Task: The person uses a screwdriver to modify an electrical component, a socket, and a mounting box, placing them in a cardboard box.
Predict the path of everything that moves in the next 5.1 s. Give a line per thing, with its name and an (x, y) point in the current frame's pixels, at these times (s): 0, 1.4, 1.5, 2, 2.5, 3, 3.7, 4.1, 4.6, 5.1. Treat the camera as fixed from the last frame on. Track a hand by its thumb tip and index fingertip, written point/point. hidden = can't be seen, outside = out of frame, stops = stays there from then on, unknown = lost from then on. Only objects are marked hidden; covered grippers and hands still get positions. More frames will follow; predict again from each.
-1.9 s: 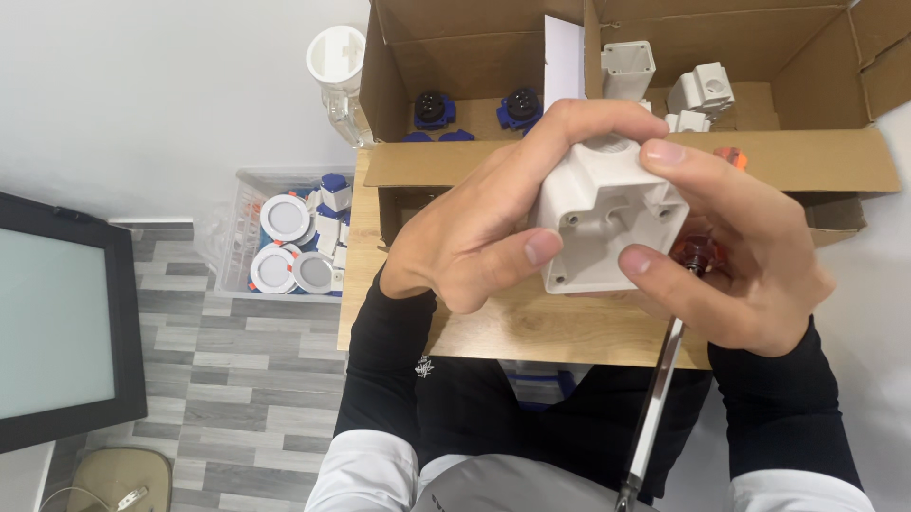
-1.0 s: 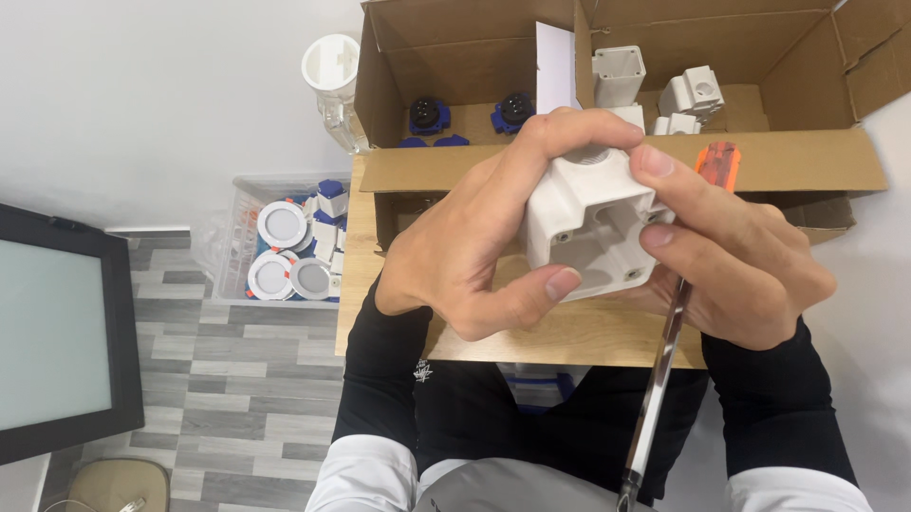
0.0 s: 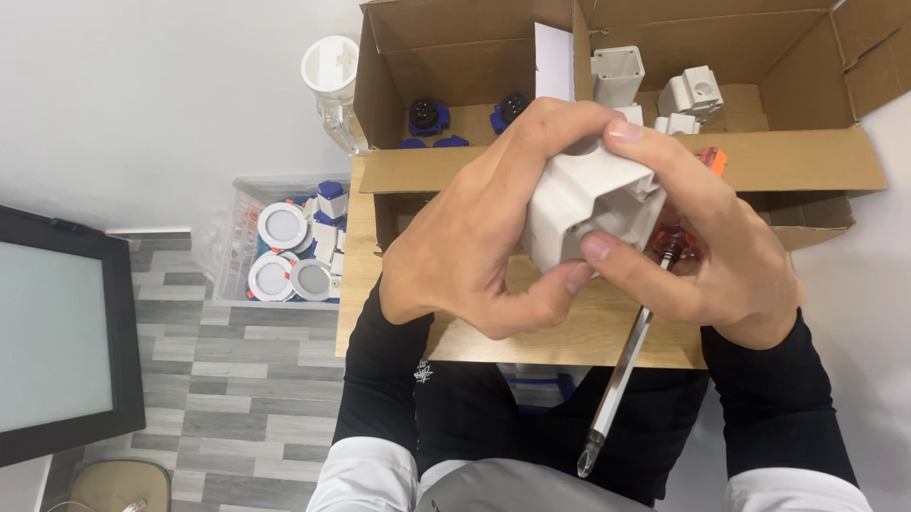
metal screwdriver shaft: (626, 363) (607, 358) (608, 358) (601, 353) (598, 353) (596, 347) (595, 342) (601, 345) stops
left hand: (586, 258)/(612, 131) (578, 241)/(608, 129) (579, 241)/(608, 130) (580, 234)/(608, 123) (576, 237)/(607, 123) (582, 236)/(607, 125) (576, 235)/(605, 122) (565, 239)/(604, 127) (565, 245)/(602, 129) (563, 248)/(601, 130)
right hand: (598, 244)/(621, 141) (621, 208)/(594, 220) (621, 207)/(594, 220) (616, 202)/(582, 212) (616, 198)/(586, 211) (620, 197)/(583, 214) (614, 198)/(579, 212) (600, 202)/(570, 219) (593, 202)/(578, 222) (589, 213)/(586, 191)

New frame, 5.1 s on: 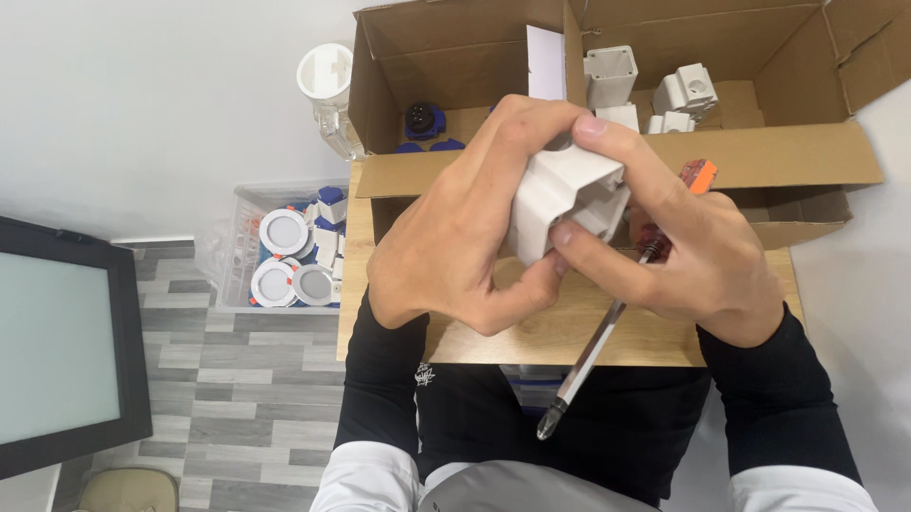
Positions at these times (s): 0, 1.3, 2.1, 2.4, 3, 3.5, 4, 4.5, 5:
white plastic mounting box: (569, 202) (570, 204) (571, 205) (571, 204) (568, 204) (568, 204) (566, 201) (566, 199) (544, 153)
orange screwdriver handle: (663, 228) (664, 227) (662, 229) (663, 228) (662, 227) (666, 228) (664, 225) (666, 222) (706, 202)
metal screwdriver shaft: (592, 348) (601, 351) (602, 355) (599, 352) (599, 349) (599, 352) (596, 346) (595, 341) (650, 321)
left hand: (552, 248)/(585, 130) (557, 246)/(586, 134) (554, 248)/(585, 136) (558, 245)/(586, 134) (561, 243)/(584, 134) (558, 244)/(586, 132) (563, 237)/(584, 127) (565, 233)/(583, 122) (580, 238)/(542, 69)
right hand: (580, 213)/(576, 191) (590, 212)/(569, 224) (583, 213)/(566, 224) (596, 207)/(567, 222) (588, 216)/(574, 220) (587, 215)/(569, 221) (592, 212)/(568, 217) (583, 217)/(569, 211) (588, 261)/(651, 203)

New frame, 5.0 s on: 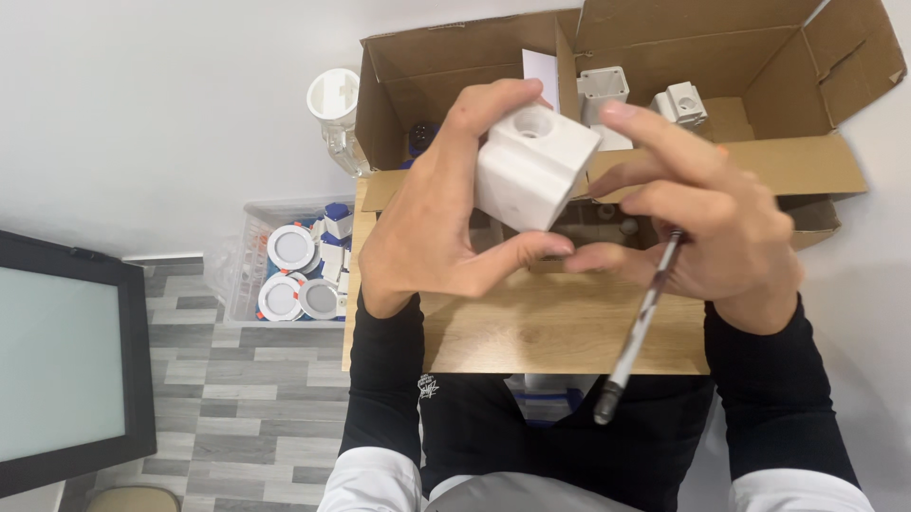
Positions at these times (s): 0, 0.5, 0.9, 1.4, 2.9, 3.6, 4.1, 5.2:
white plastic mounting box: (534, 166) (547, 179) (556, 188) (560, 189) (547, 315) (517, 336) (520, 336) (524, 336)
orange screwdriver handle: (689, 210) (731, 155) (726, 153) (724, 161) hidden (624, 424) (583, 435) (493, 357)
metal screwdriver shaft: (641, 324) (708, 338) (692, 346) (668, 347) (699, 336) (748, 414) (704, 425) (652, 375)
left hand: (569, 245)/(530, 92) (589, 221)/(529, 139) (569, 206)/(524, 152) (565, 209)/(517, 163) (570, 339)/(537, 278) (554, 349)/(505, 312) (613, 482)/(583, 401) (546, 356)/(502, 352)
right hand: (580, 268)/(638, 213) (636, 207)/(661, 206) (619, 219)/(636, 206) (601, 224)/(633, 209) (649, 312)/(653, 276) (743, 411)/(646, 435) (704, 436)/(606, 439) (583, 354)/(587, 349)

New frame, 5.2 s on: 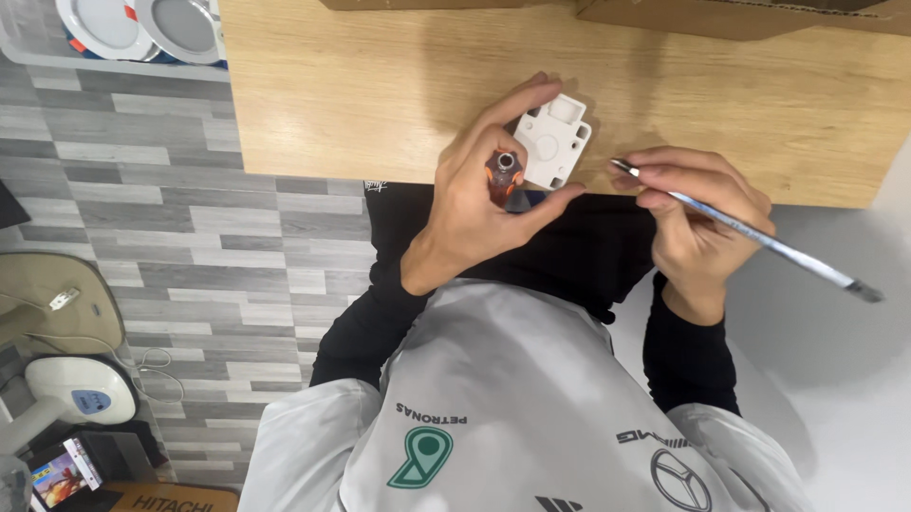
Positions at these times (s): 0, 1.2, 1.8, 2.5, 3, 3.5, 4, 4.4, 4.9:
orange screwdriver handle: (504, 176) (506, 176) (506, 173) (504, 172) (504, 170) (503, 169) (502, 170) (502, 167) (495, 160)
metal screwdriver shaft: (746, 230) (718, 190) (718, 176) (722, 183) (726, 188) (723, 192) (731, 194) (723, 194) (661, 217)
left hand: (586, 183)/(521, 172) (586, 183)/(518, 171) (587, 186)/(519, 167) (588, 188)/(519, 164) (588, 183)/(520, 164) (588, 182)/(520, 162) (588, 183)/(518, 165) (589, 183)/(517, 162) (578, 183)/(515, 152)
right hand: (642, 185)/(645, 174) (621, 159)/(630, 153) (623, 150)/(628, 147) (623, 154)/(626, 151) (622, 150)/(625, 149) (613, 149)/(625, 147) (622, 159)/(627, 152) (614, 156)/(622, 151) (559, 181)/(567, 178)

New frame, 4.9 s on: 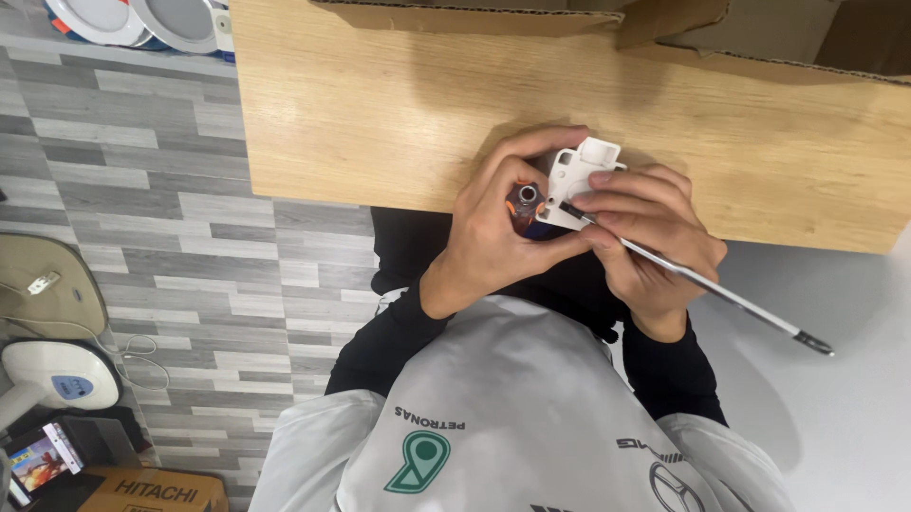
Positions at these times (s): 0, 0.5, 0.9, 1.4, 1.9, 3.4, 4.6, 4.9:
white plastic mounting box: (579, 179) (577, 178) (575, 178) (575, 183) (601, 207) outside hidden hidden
orange screwdriver handle: (524, 205) (525, 204) (526, 203) (523, 200) (532, 213) outside (626, 185) (627, 196)
metal screwdriver shaft: (696, 279) (696, 265) (698, 267) (705, 256) (832, 201) (799, 216) (806, 212) (796, 209)
left hand: (612, 237)/(545, 198) (610, 232)/(547, 200) (615, 229)/(546, 202) (614, 228)/(545, 211) (626, 251)/(557, 226) outside (681, 216)/(696, 176) (669, 228)/(683, 187)
right hand: (590, 231)/(596, 224) (581, 219)/(584, 215) (583, 218)/(588, 215) (575, 225)/(586, 214) (739, 142)/(745, 130) (774, 186)/(779, 170) (736, 203)/(728, 192) (704, 204)/(703, 201)

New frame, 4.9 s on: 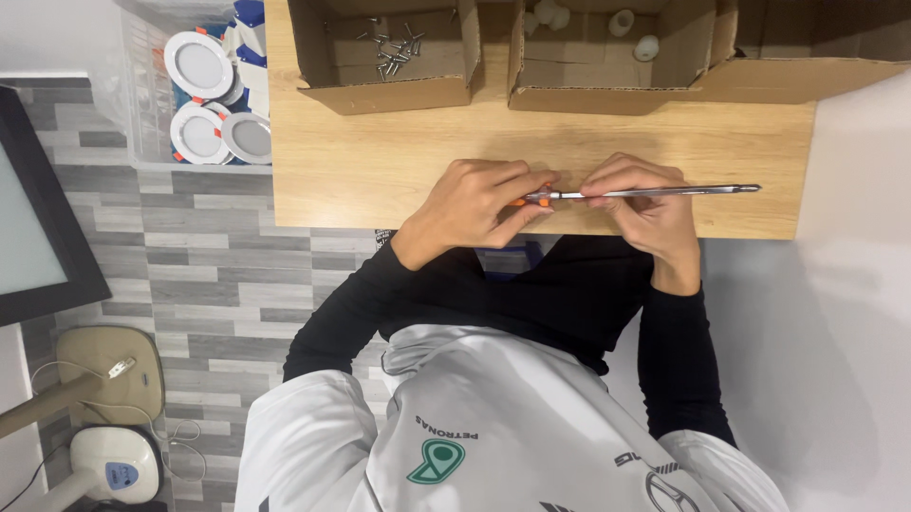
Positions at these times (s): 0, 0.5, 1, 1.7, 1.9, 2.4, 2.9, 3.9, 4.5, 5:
orange screwdriver handle: (531, 199) (543, 203) (544, 175) (490, 156) stops
metal screwdriver shaft: (655, 191) (639, 210) (644, 178) (610, 169) (607, 167) (596, 149) stops
blue and white socket: hidden hidden hidden hidden hidden hidden (274, 125) (522, 219) (522, 199) (525, 199)
left hand: (549, 208)/(556, 180) (550, 207)/(565, 179) (552, 186)/(548, 158) (326, 145)/(316, 128) (220, 80)/(216, 79) (293, 141)/(272, 129) (287, 129)/(259, 119) (520, 246)/(535, 199) (537, 209)/(558, 193) (560, 221)/(531, 199)
right hand: (583, 195)/(583, 194) (564, 196)/(568, 195) (596, 173)/(604, 155) (609, 170)/(623, 167) (609, 165)/(621, 163) (599, 158)/(611, 158) (605, 160)/(616, 153) (559, 237)/(572, 182) (529, 219)/(554, 171) (527, 220)/(555, 169)

